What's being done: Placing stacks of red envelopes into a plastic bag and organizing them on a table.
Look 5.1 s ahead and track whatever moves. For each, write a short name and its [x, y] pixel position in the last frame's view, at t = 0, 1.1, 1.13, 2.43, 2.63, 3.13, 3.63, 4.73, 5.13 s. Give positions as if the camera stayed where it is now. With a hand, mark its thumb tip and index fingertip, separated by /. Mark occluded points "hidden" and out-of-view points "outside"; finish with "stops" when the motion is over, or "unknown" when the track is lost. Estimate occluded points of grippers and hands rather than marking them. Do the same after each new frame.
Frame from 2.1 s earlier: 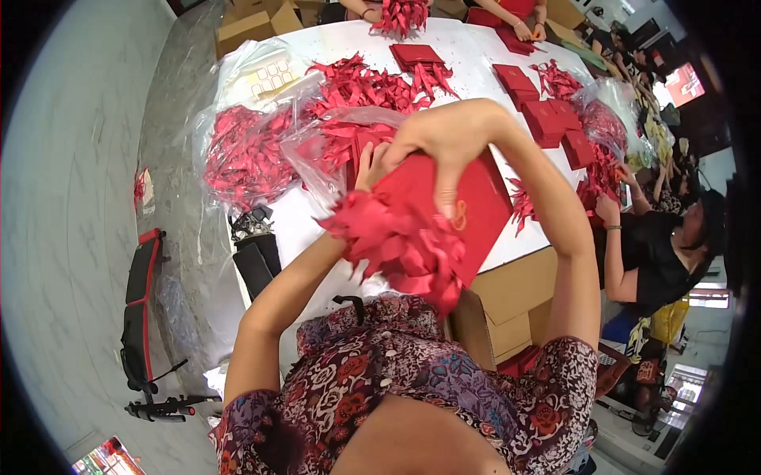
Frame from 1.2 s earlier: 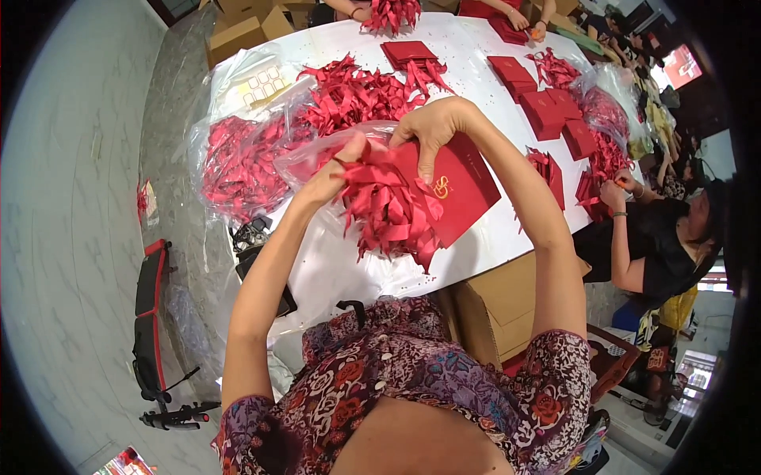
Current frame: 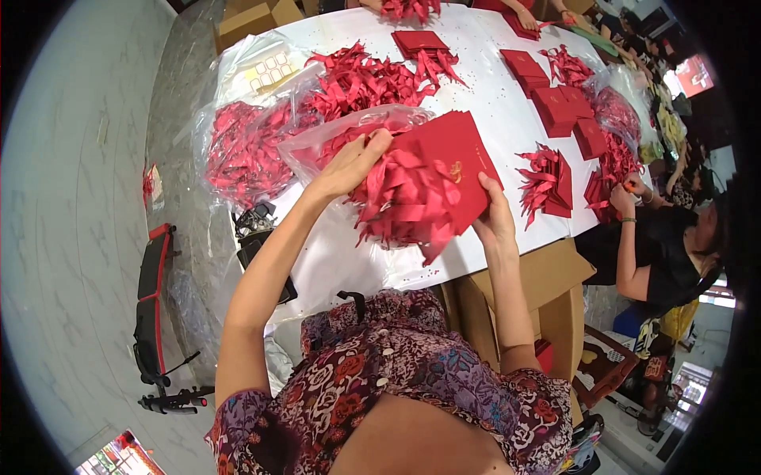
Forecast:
stack of red envelopes with ribbon handles: [430, 180] [432, 171] [434, 170] [422, 164] [421, 163] [414, 166] [408, 176] [414, 178] [408, 173]
clear plastic bag: [335, 148] [335, 148] [335, 148] [335, 148] [335, 148] [335, 148] [335, 148] [397, 182] [390, 200]
left hand: [388, 137]/[380, 144] [403, 212]/[416, 172] [402, 212]/[415, 173] [345, 184]/[339, 163] [418, 157]/[415, 124] [426, 197]/[421, 143] [423, 204]/[417, 153] [421, 199]/[415, 148] [420, 199]/[414, 146]
right hand: [484, 174]/[472, 167] [450, 126]/[441, 128] [452, 125]/[443, 127] unknown

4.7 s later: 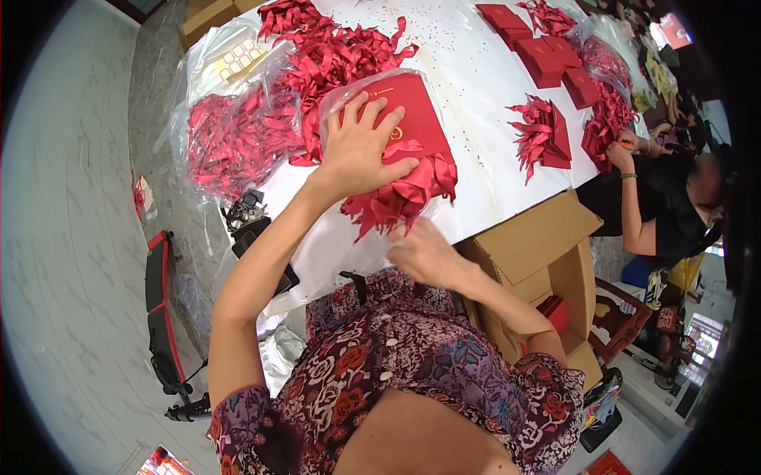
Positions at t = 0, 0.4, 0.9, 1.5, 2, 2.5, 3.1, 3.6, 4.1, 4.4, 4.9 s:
stack of red envelopes with ribbon handles: [402, 142] [395, 138] [399, 141] [403, 139] [403, 137] [407, 131] [399, 123] [402, 124] [393, 120] [392, 120] [386, 116]
clear plastic bag: [383, 148] [382, 166] [409, 159] [404, 150] [397, 153] [403, 151] [393, 145] [394, 144] [386, 135] stops
left hand: [412, 163]/[398, 110] [411, 164]/[397, 109] [414, 163]/[401, 108] [424, 163]/[408, 107] [426, 164]/[410, 108] [420, 165]/[405, 108] [413, 162]/[399, 106] [416, 162]/[404, 107] [391, 147]/[398, 110] [394, 151]/[403, 110] [381, 146]/[401, 108]
right hand: [398, 260]/[405, 255] [400, 259]/[401, 255] [477, 238]/[473, 224] [378, 247]/[372, 236] [346, 251]/[339, 244] [529, 244]/[554, 234] [421, 190]/[421, 185] [402, 195]/[441, 159] [409, 181]/[410, 168] [406, 182]/[408, 161] [395, 154]/[403, 130]

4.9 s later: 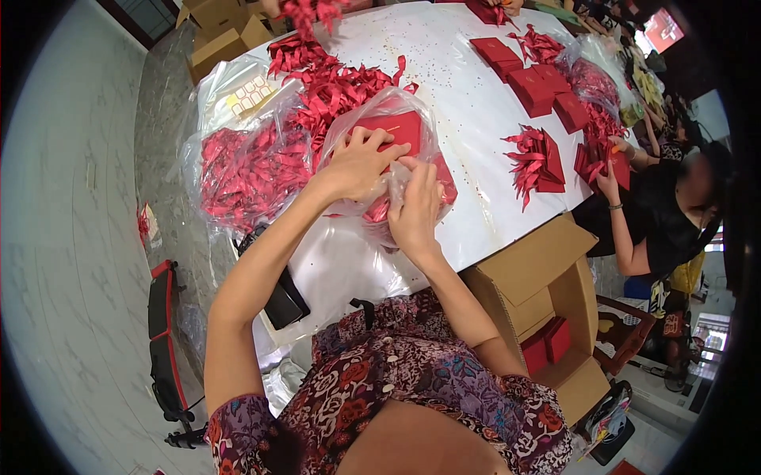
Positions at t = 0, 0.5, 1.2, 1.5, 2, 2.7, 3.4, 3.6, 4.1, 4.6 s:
stack of red envelopes with ribbon handles: [390, 154] [390, 158] [383, 165] [392, 169] [402, 184] [405, 183] [411, 213] [382, 232] stops
clear plastic bag: [386, 169] [382, 170] [389, 170] [393, 177] [399, 184] [393, 180] [398, 213] [377, 232] stops
left hand: [385, 182]/[403, 146] [378, 184]/[397, 149] [359, 148]/[367, 103] [377, 115]/[380, 116] [359, 164]/[360, 164] [405, 150]/[408, 140] [388, 196]/[391, 188] [374, 221]/[371, 210] [391, 231]/[385, 215] [380, 227]/[375, 204]
right hand: [399, 189]/[405, 166] [398, 192]/[395, 157] [404, 197]/[395, 158] [408, 200]/[395, 159] [419, 208]/[403, 185] [427, 190]/[407, 170] [452, 196]/[443, 197] [410, 224]/[400, 224] [403, 236]/[396, 228] [398, 231]/[390, 225]

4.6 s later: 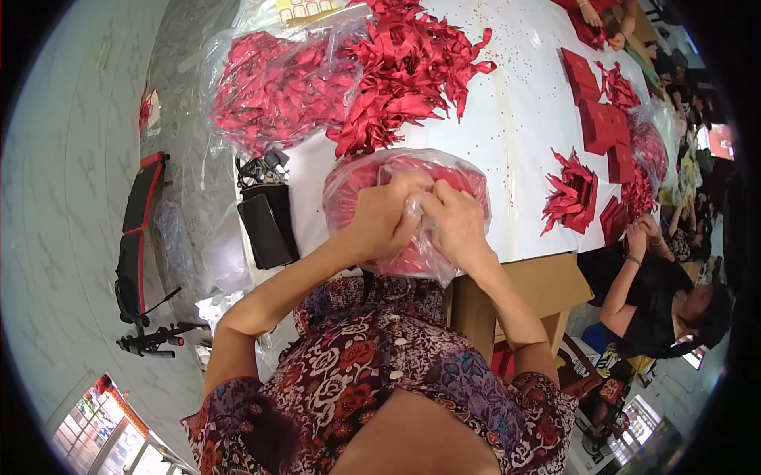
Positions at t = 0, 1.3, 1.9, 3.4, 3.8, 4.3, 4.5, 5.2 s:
left hand: [417, 208]/[424, 183] [355, 293]/[366, 189] [378, 249]/[391, 225] [389, 206]/[390, 193] [372, 212]/[395, 190] [405, 205]/[413, 201] [390, 183]/[402, 187] [361, 158]/[391, 182]
right hand: [430, 215]/[425, 205] [423, 214]/[418, 203] [420, 217]/[420, 206] [400, 235]/[404, 200] [399, 233]/[407, 206] [400, 228]/[406, 205] [405, 226]/[411, 205] [439, 199]/[434, 185]

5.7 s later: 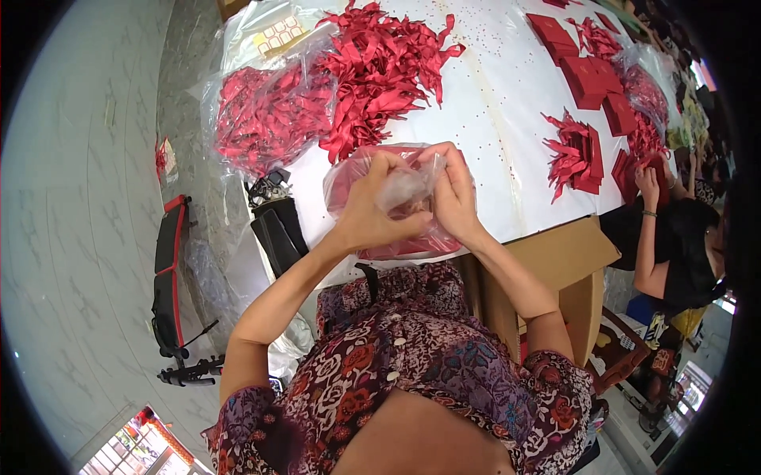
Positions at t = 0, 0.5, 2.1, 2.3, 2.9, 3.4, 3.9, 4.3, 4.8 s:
left hand: [424, 208]/[408, 174] [424, 207]/[410, 170] [430, 207]/[416, 191] [422, 206]/[417, 186] [411, 169]/[416, 186] [415, 169]/[422, 185] [413, 180]/[417, 190] [419, 192]/[429, 192] [409, 197]/[418, 193]
right hand: [433, 164]/[421, 161] [442, 179]/[425, 179] [433, 225]/[423, 194] [396, 201]/[398, 178] [429, 180]/[431, 179] [413, 214]/[410, 197] [419, 221]/[411, 214] [413, 199]/[417, 156] [417, 188]/[431, 175]

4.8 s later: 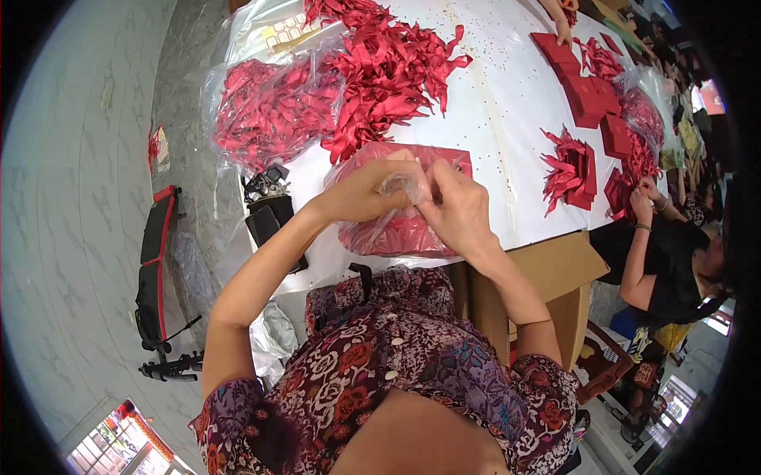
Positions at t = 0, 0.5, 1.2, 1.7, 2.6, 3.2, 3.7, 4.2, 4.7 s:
left hand: [411, 201]/[421, 198] [400, 207]/[425, 205] [402, 210]/[428, 212] [401, 211]/[427, 212] [405, 218]/[432, 215] [398, 223]/[425, 219] [407, 239]/[422, 226] [402, 237]/[411, 229] [394, 246]/[419, 237]
right hand: [419, 192]/[434, 181] [435, 183]/[426, 179] [434, 188]/[432, 181] [440, 199]/[442, 190] [432, 158]/[436, 160] [434, 186]/[431, 181] [427, 152]/[431, 151] [432, 197]/[427, 182] [419, 160]/[431, 161]

